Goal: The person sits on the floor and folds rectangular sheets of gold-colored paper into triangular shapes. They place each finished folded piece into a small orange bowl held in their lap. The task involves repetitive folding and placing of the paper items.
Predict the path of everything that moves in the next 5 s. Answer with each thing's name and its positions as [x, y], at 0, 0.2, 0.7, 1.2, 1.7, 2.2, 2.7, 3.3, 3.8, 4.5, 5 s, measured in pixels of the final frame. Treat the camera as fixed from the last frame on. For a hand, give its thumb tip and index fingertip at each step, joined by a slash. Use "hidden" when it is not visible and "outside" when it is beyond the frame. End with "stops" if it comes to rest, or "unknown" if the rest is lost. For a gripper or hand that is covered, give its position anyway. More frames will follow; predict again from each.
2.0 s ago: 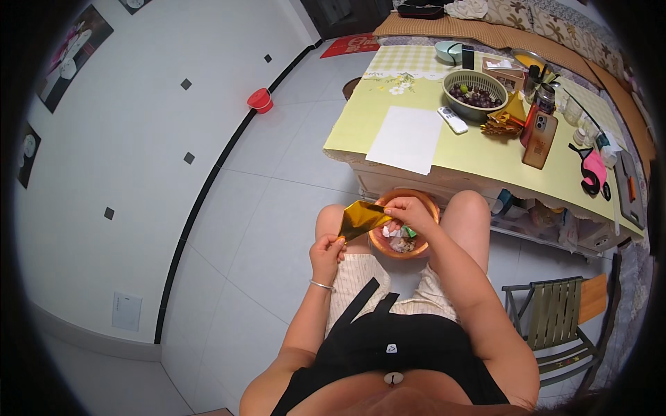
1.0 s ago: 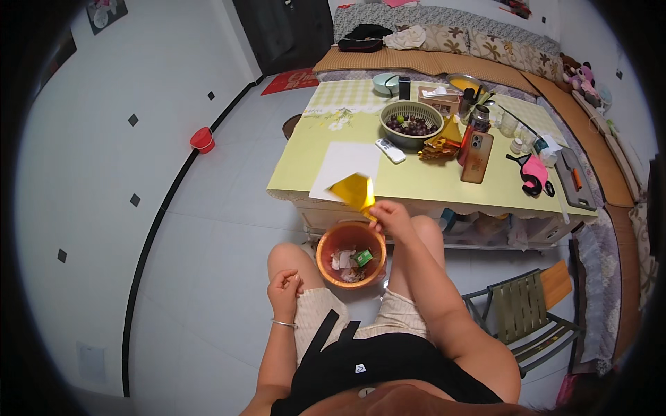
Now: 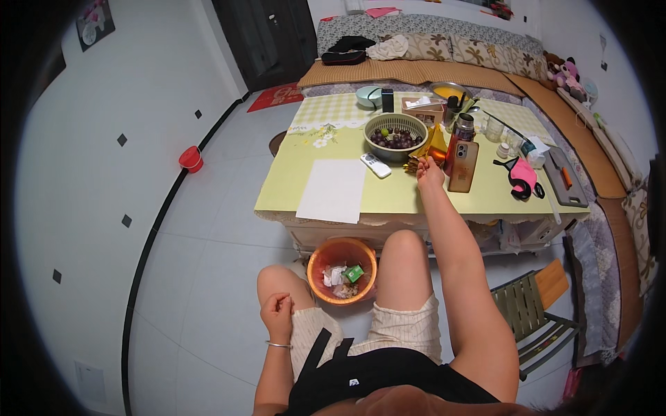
gold foil sheet with white back: [332, 189] [332, 189] [332, 189] [332, 189] [332, 189] [332, 189] [332, 189] [330, 187] [337, 185] [336, 196] [339, 202]
left hand: [288, 297]/[288, 296] [287, 298]/[287, 296] [289, 298]/[290, 296] [291, 299]/[291, 298] [290, 301]/[290, 300] [291, 300]/[291, 298] [290, 301]/[290, 299] [295, 299]/[295, 298] [295, 217]/[289, 208] [318, 215]/[317, 213] [321, 218]/[320, 216]
right hand: [430, 156]/[425, 156] [430, 151]/[424, 153] [431, 149]/[424, 157] [435, 122]/[432, 127] [418, 129]/[425, 142] [422, 127]/[431, 132] [350, 212]/[349, 186] [347, 211]/[347, 208] [360, 203]/[360, 201] [368, 202]/[367, 200] [369, 198]/[369, 198]

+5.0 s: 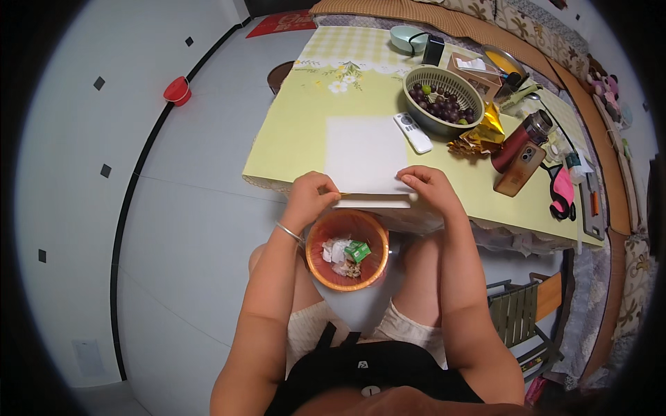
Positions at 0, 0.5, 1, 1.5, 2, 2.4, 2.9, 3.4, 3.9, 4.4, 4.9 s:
gold foil sheet with white back: [368, 192] [364, 178] [363, 169] [362, 168] [364, 169] [365, 170] [364, 167] [358, 169] [361, 171] stops
left hand: [333, 194]/[332, 192] [340, 179]/[334, 172] [332, 161]/[322, 145] [329, 161]/[328, 153] [327, 163]/[326, 155] [356, 180]/[357, 162] [367, 207]/[357, 163] [326, 161]/[320, 146] [324, 156]/[319, 146] [323, 156]/[324, 152] [322, 156]/[323, 159]
right hand: [401, 180]/[399, 176] [404, 168]/[405, 170] [402, 154]/[406, 156] [400, 154]/[400, 151] [399, 154]/[399, 154] [399, 157]/[400, 156] [358, 194]/[374, 160] [388, 161]/[390, 150] [388, 161]/[390, 150] [398, 153]/[398, 142] [400, 150]/[398, 155]

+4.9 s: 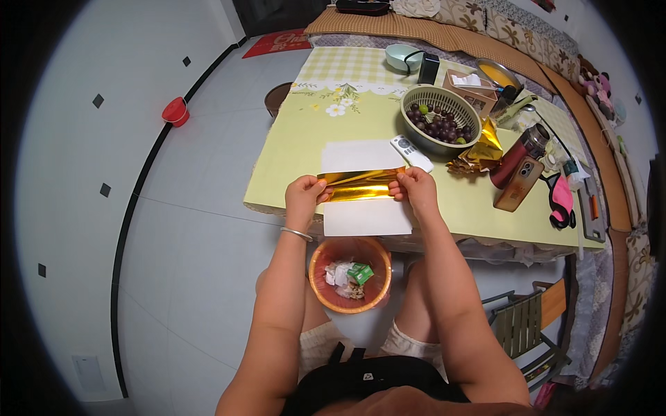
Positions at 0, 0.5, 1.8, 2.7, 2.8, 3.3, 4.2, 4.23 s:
gold foil sheet with white back: [364, 201] [366, 203] [364, 214] [364, 217] [364, 217] [354, 216] [368, 216] [368, 215]
left hand: [324, 181]/[324, 185] [324, 185]/[322, 190] [320, 205]/[313, 205] [342, 209]/[359, 201] [342, 210]/[357, 203] [345, 217]/[348, 197] [373, 244]/[352, 200] [373, 244]/[350, 201]
right hand: [400, 173]/[399, 178] [402, 181]/[403, 185] [402, 205]/[406, 205] [401, 202]/[401, 186] [394, 200]/[391, 180] [362, 251]/[361, 203] [383, 247]/[393, 199] [383, 246]/[393, 199]

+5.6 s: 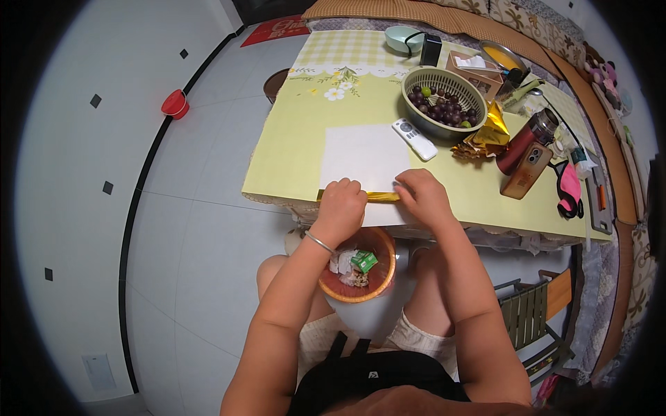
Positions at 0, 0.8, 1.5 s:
gold foil sheet with white back: [375, 206] [354, 204] [372, 186]
left hand: [358, 203]/[358, 202] [344, 191]/[345, 186] [355, 221]/[354, 218]
right hand: [401, 189]/[401, 182] [393, 211]/[368, 198] [396, 212]/[397, 209]

